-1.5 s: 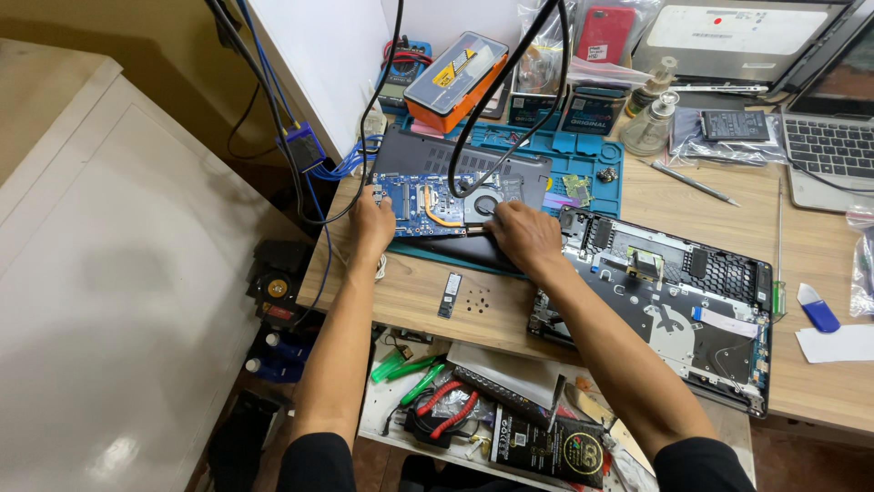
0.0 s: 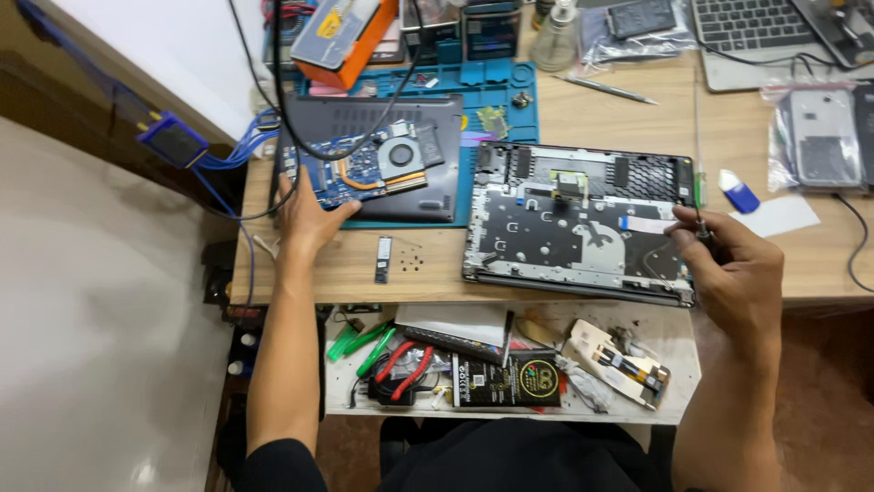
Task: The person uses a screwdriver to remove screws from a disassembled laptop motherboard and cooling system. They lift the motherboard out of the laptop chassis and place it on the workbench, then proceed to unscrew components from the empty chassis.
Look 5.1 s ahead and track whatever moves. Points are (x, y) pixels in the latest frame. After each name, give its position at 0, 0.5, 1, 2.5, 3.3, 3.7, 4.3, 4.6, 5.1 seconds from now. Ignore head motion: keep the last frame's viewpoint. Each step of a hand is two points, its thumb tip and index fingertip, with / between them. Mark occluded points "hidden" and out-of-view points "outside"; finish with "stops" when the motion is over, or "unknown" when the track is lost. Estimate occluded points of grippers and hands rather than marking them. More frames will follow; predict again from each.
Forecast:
gray precision screwdriver with red cap: (702, 230) (772, 300) (784, 294) (731, 265) (735, 267) (731, 267) (719, 260) (718, 265) (730, 262)
left hand: (358, 204)/(299, 165) (473, 270)/(444, 231) (658, 306)/(644, 248) (665, 304)/(665, 237) stops
right hand: (674, 233)/(679, 208) (755, 295)/(749, 279) (772, 293)/(777, 272) (735, 265)/(736, 269) (735, 268)/(736, 266) (729, 271)/(735, 270) (721, 261)/(708, 257) (726, 267)/(710, 256) (729, 272)/(721, 234)

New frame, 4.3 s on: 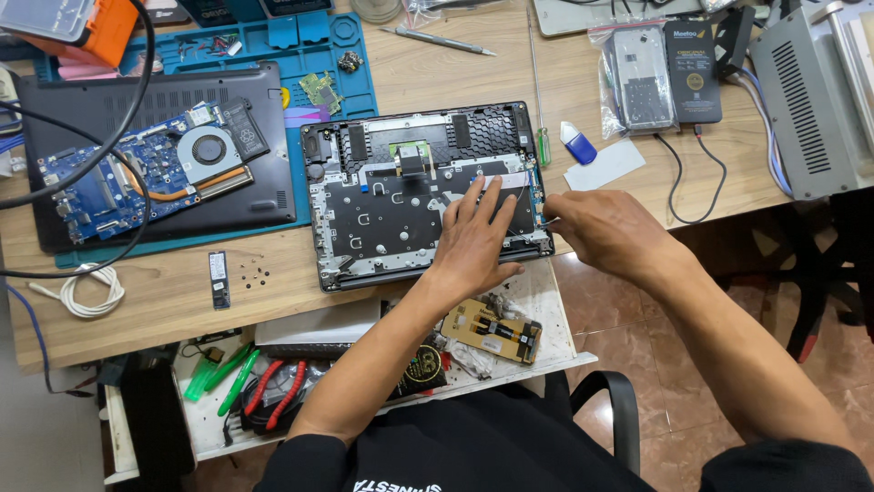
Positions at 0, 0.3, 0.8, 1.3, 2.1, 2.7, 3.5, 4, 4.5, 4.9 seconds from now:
gray precision screwdriver with red cap: (557, 219) (558, 224) (567, 220) (567, 220) (567, 222) (565, 223) (584, 225) (592, 221) (577, 189) (567, 184)
left hand: (522, 265)/(513, 198) (522, 265)/(513, 199) (521, 264)/(512, 199) (521, 265)/(512, 199) (521, 266)/(511, 198) (528, 261)/(509, 187) (534, 234)/(533, 226) (542, 221)/(540, 227) (516, 201)/(514, 202) (500, 208)/(501, 200)
right hand: (559, 220)/(548, 217) (564, 225)/(550, 215) (566, 230)/(557, 193) (554, 228)/(561, 198) (564, 229)/(553, 198) (566, 222)/(569, 204) (584, 230)/(580, 217) (592, 228)/(590, 217) (572, 191)/(573, 185) (567, 189)/(565, 183)

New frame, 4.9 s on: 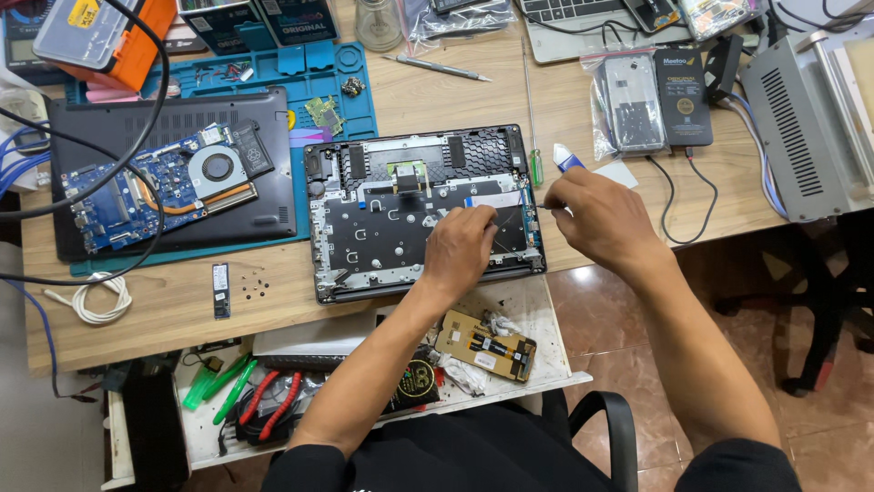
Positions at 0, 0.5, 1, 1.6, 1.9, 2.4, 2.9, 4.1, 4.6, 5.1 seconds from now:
gray precision screwdriver with red cap: (554, 206) (546, 199) (551, 198) (551, 199) (557, 200) (559, 202) (584, 206) (555, 230) (614, 211) (603, 209)
left hand: (492, 229)/(493, 221) (489, 231)/(492, 221) (493, 234)/(493, 221) (498, 231)/(494, 217) (497, 231)/(493, 217) (496, 234)/(496, 218) (502, 229)/(502, 215) (266, 286)/(264, 299) (283, 281)/(277, 276) (455, 216)/(450, 200)
right hand: (555, 211)/(552, 205) (549, 202)/(541, 189) (548, 200)/(547, 179) (551, 192)/(562, 178) (555, 203)/(553, 177) (554, 211)/(550, 180) (581, 211)/(586, 196) (546, 234)/(560, 224) (622, 205)/(632, 209) (597, 220)/(604, 199)

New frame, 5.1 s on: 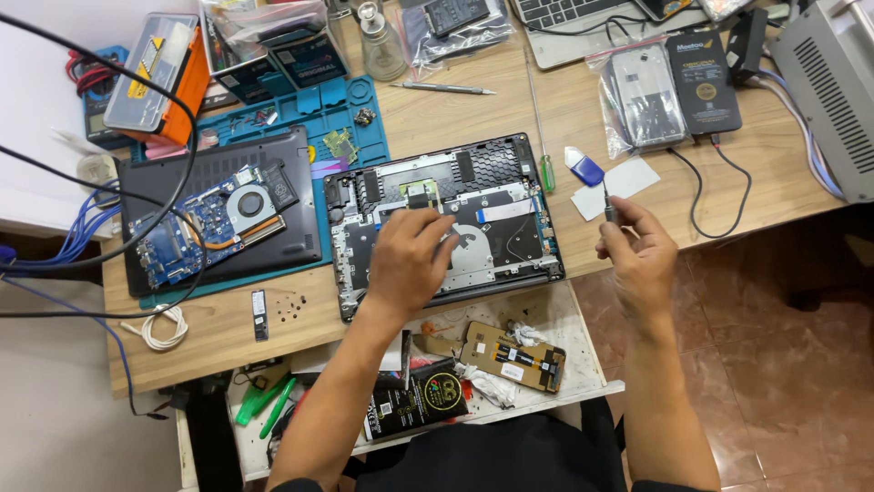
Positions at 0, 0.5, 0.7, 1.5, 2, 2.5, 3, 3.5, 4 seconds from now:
gray precision screwdriver with red cap: (610, 213) (600, 228) (598, 229) (566, 256) (556, 251) (544, 252) (552, 248) (570, 236) (565, 229)
left hand: (456, 234)/(451, 219) (522, 188)/(541, 191) (515, 183)/(538, 200) (534, 189)/(535, 188) (536, 185)/(538, 186) (520, 183)/(525, 179) (525, 192)/(534, 188) stops
right hand: (604, 225)/(610, 203) (596, 240)/(601, 222) (593, 237)/(599, 220) (561, 258)/(561, 245) (539, 253)/(557, 238) (546, 256)/(550, 247) (539, 249)/(555, 236) (552, 242)/(572, 228) (554, 232)/(570, 220)

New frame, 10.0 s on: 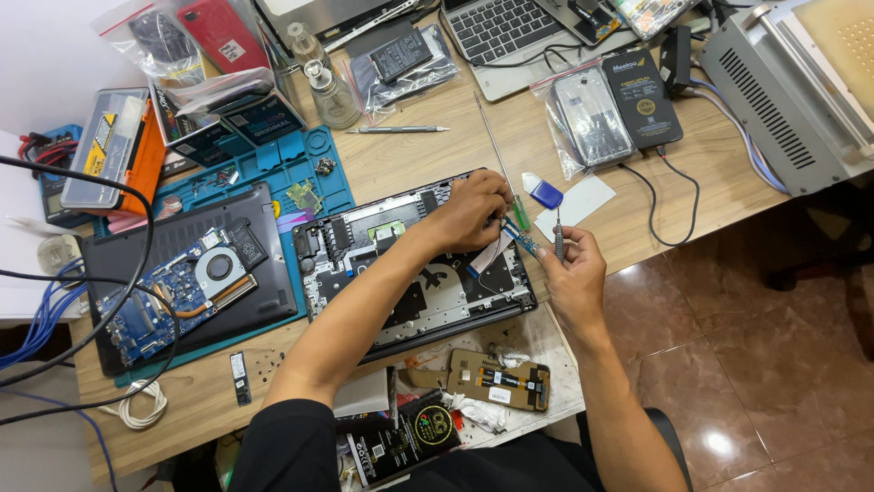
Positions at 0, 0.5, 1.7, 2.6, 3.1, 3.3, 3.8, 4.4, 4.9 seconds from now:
gray precision screwdriver with red cap: (559, 239) (559, 241) (591, 250) (403, 308) (402, 317) (412, 311) (475, 282) (566, 269) (551, 264)
small blue circuit board with white ribbon cable: (522, 238) (522, 239) (553, 238) (362, 299) (249, 312) (263, 310) (278, 309) (292, 316) (292, 316)
left hand: (497, 225)/(497, 221) (496, 224)/(494, 223) (477, 208)/(505, 194) (358, 320)/(368, 290) (266, 323)/(267, 341) (271, 320)/(264, 319) (282, 320)/(260, 318) (267, 337)/(258, 321) (249, 358)/(261, 347)
right hand: (537, 248)/(554, 228) (539, 250)/(556, 229) (572, 257)/(592, 245) (387, 321)/(402, 302) (389, 329)/(393, 307) (400, 323)/(406, 304) (464, 296)/(471, 276) (555, 278)/(563, 262) (540, 273)/(548, 256)

